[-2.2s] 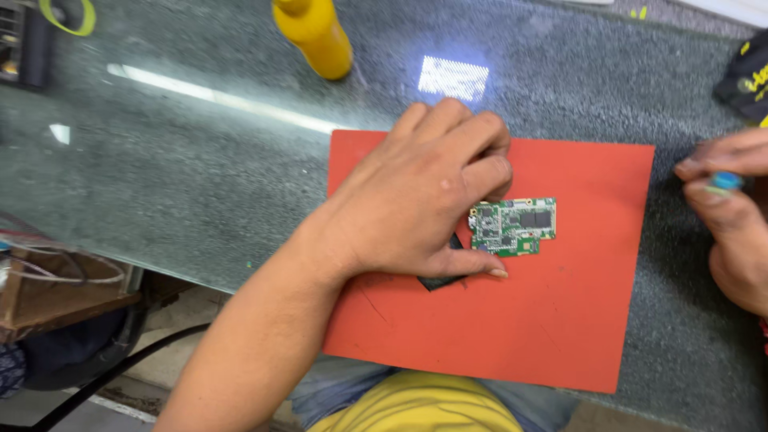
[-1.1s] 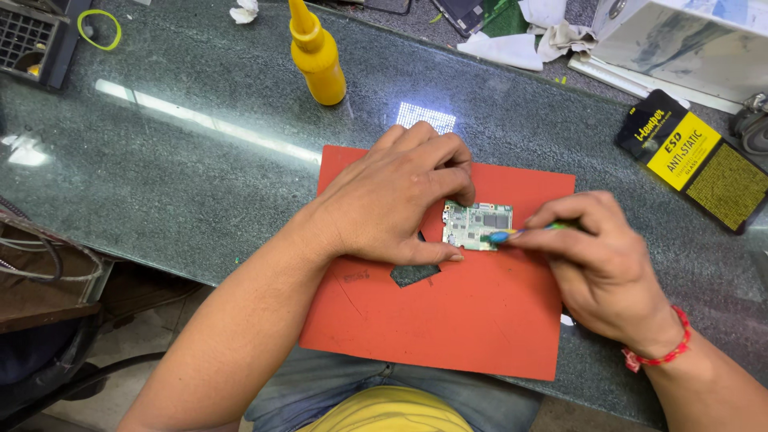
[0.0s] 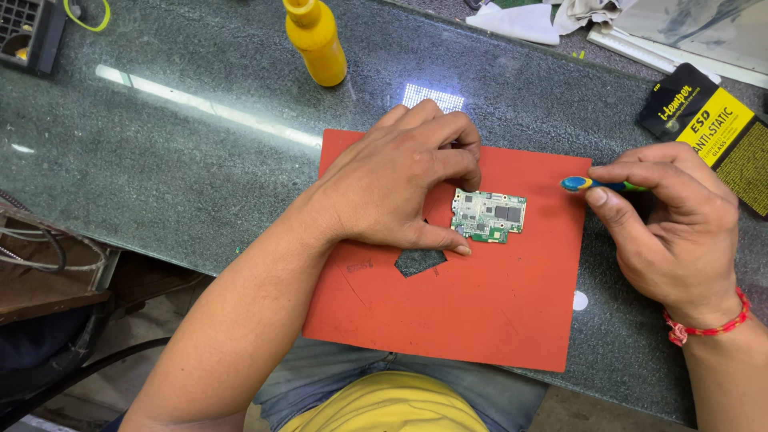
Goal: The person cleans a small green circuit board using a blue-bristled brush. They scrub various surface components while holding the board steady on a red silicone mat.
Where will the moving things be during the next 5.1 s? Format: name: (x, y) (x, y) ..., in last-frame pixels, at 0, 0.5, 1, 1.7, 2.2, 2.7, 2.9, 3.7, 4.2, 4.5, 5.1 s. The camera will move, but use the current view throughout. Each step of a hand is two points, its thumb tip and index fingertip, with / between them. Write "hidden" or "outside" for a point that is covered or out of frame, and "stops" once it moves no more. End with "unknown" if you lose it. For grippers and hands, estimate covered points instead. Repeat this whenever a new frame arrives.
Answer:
small green circuit board: (488, 216) (492, 211) (494, 210) (497, 212) (496, 206) (498, 205) (497, 210) (506, 203) (489, 207) (505, 200) (512, 207)
blue and green toothbrush: (604, 185) (603, 186) (606, 184) (607, 188) (595, 190) (601, 188) (604, 187) (615, 184) (528, 191) (510, 222) (553, 198)
left hand: (459, 257)/(462, 191) (467, 250)/(466, 187) (471, 250)/(468, 185) (468, 248)/(469, 187) (469, 242)/(466, 184) (472, 242)/(471, 182) (465, 238)/(471, 185) (477, 242)/(474, 180) (456, 241)/(463, 174) (470, 237)/(494, 164) (466, 242)/(493, 185)
right hand: (594, 189)/(600, 171) (591, 195)/(601, 174) (595, 191)/(604, 172) (587, 191)/(594, 175) (582, 192)/(588, 177) (592, 194)/(598, 174) (594, 193)/(601, 174) (605, 194)/(611, 171) (548, 212)/(519, 202) (565, 225)/(531, 214) (574, 221)/(553, 218)

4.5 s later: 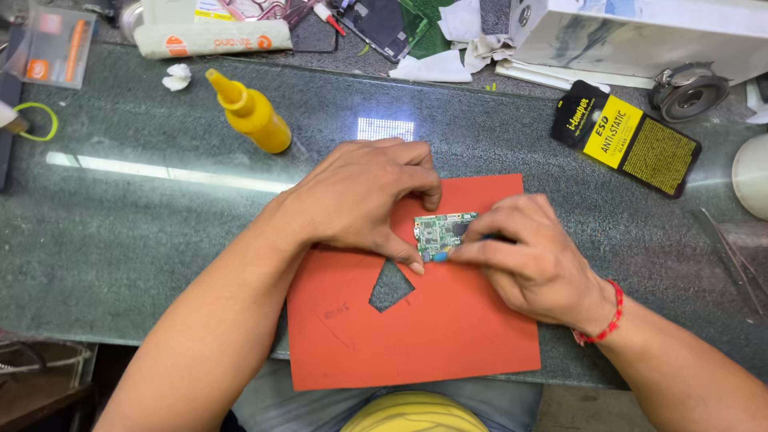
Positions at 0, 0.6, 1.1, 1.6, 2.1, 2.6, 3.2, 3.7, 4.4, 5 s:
blue and green toothbrush: (454, 252) (485, 225) (439, 226) (434, 247) (435, 229) (467, 241) (477, 214) (459, 224) (458, 252) (470, 233)
left hand: (417, 273)/(427, 205) (415, 278)/(429, 223) (414, 267)/(424, 209) (412, 272)/(427, 206) (409, 276)/(451, 191) (420, 239)/(436, 185) (415, 239)/(430, 191) (414, 240)/(430, 195) stops
right hand: (500, 247)/(469, 242) (507, 241)/(488, 243) (472, 234)/(450, 234) (463, 238)/(445, 239) (455, 237)/(439, 234) (486, 235)/(477, 238) (493, 216)/(484, 218) (479, 224)/(466, 229) (483, 238)/(474, 246) (493, 227)/(482, 233)

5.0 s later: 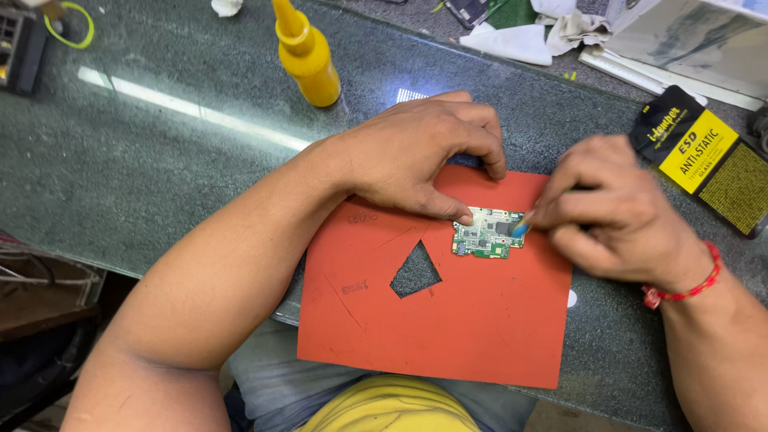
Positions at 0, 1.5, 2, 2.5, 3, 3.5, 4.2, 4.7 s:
small green circuit board: (487, 233) (484, 239) (484, 240) (477, 239) (483, 239) (488, 232) (479, 235) (468, 241)
blue and green toothbrush: (526, 223) (503, 224) (494, 224) (490, 235) (501, 240) (510, 244) (502, 242) (494, 248)
right hand: (553, 222)/(540, 225) (529, 235)/(518, 235) (521, 233)/(509, 227) (520, 234)/(508, 233) (535, 241)/(525, 242) (542, 235)/(531, 236) (538, 234)/(526, 236) (523, 248)/(508, 245)

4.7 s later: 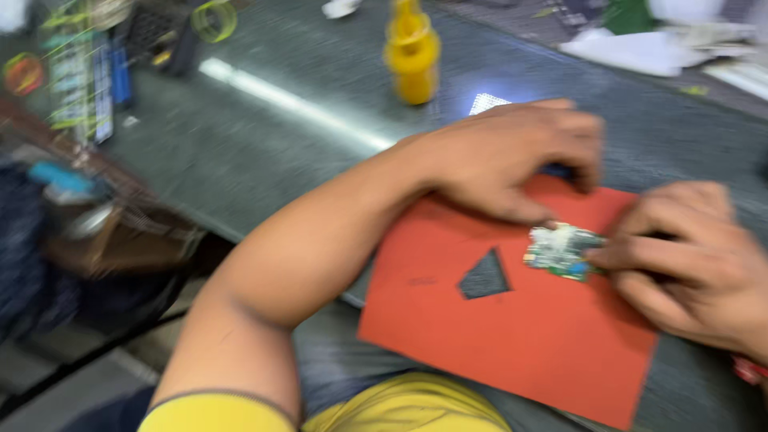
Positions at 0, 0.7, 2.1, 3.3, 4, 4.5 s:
small green circuit board: (562, 251) (574, 250) (589, 248) stops
blue and green toothbrush: (587, 263) (594, 239) (607, 229) (630, 233) (618, 234) (622, 246)
left hand: (542, 222)/(582, 188) (546, 229)/(585, 193) (553, 222)/(597, 184) stops
right hand: (623, 270)/(606, 263) (624, 258)/(605, 250) (634, 255)/(616, 250) (662, 251)/(640, 247) (645, 255)/(631, 250) (653, 254)/(641, 257)

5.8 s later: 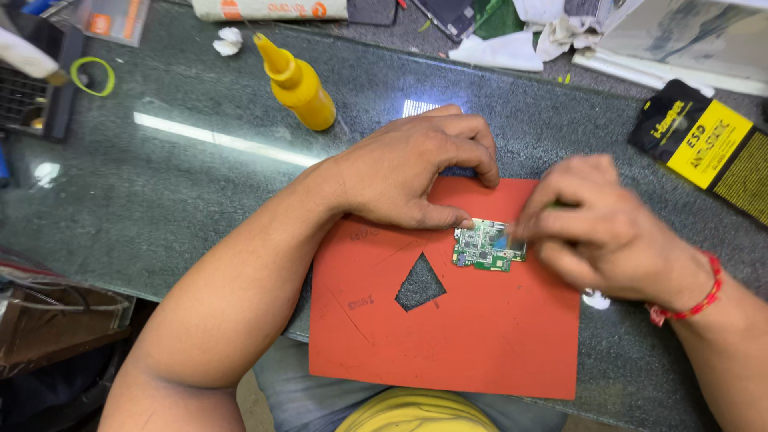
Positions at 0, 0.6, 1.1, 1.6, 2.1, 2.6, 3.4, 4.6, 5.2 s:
small green circuit board: (487, 244) (488, 248) (492, 244) (475, 240) (479, 243) (480, 243) (485, 268) (472, 236) (469, 231)
blue and green toothbrush: (509, 238) (513, 228) (510, 224) (475, 245) (481, 226) (486, 218) (486, 225) (492, 237) (486, 232)
left hand: (463, 229)/(485, 186) (458, 231)/(478, 190) (465, 216)/(478, 186) (454, 215)/(479, 182) (453, 219)/(473, 186) (452, 220)/(473, 189) (452, 227)/(475, 190) (443, 213)/(459, 192) (437, 272)/(452, 204)
right hand: (541, 235)/(528, 237) (538, 239)/(529, 244) (537, 240)/(518, 240) (500, 256)/(480, 249) (508, 232)/(487, 231) (515, 226)/(495, 225) (506, 226)/(494, 220) (502, 233)/(493, 216) (531, 237)/(484, 235)

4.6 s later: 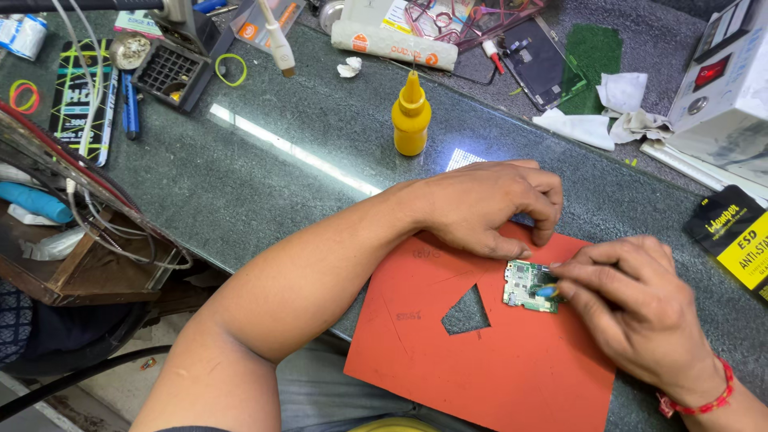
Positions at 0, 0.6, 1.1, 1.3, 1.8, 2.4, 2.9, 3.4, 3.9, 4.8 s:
blue and green toothbrush: (556, 289) (549, 284) (521, 267) (516, 281) (528, 292) (539, 259) (524, 283) (519, 280) (539, 293) (542, 283)
left hand: (515, 256)/(534, 241) (501, 307)/(530, 249) (496, 308)/(567, 234) (491, 306)/(584, 214) (491, 307)/(514, 251) (491, 308)/(548, 245) (490, 306)/(587, 222) (488, 308)/(580, 224) (496, 305)/(526, 253) (495, 302)/(526, 250)
right hand: (565, 288)/(562, 270) (591, 300)/(550, 285) (555, 280)/(534, 270) (549, 297)/(525, 288) (548, 307)/(536, 299) (564, 273)/(545, 261) (558, 293)/(535, 285) (548, 294)/(527, 284) (559, 305)/(549, 297) (571, 298)/(556, 290)

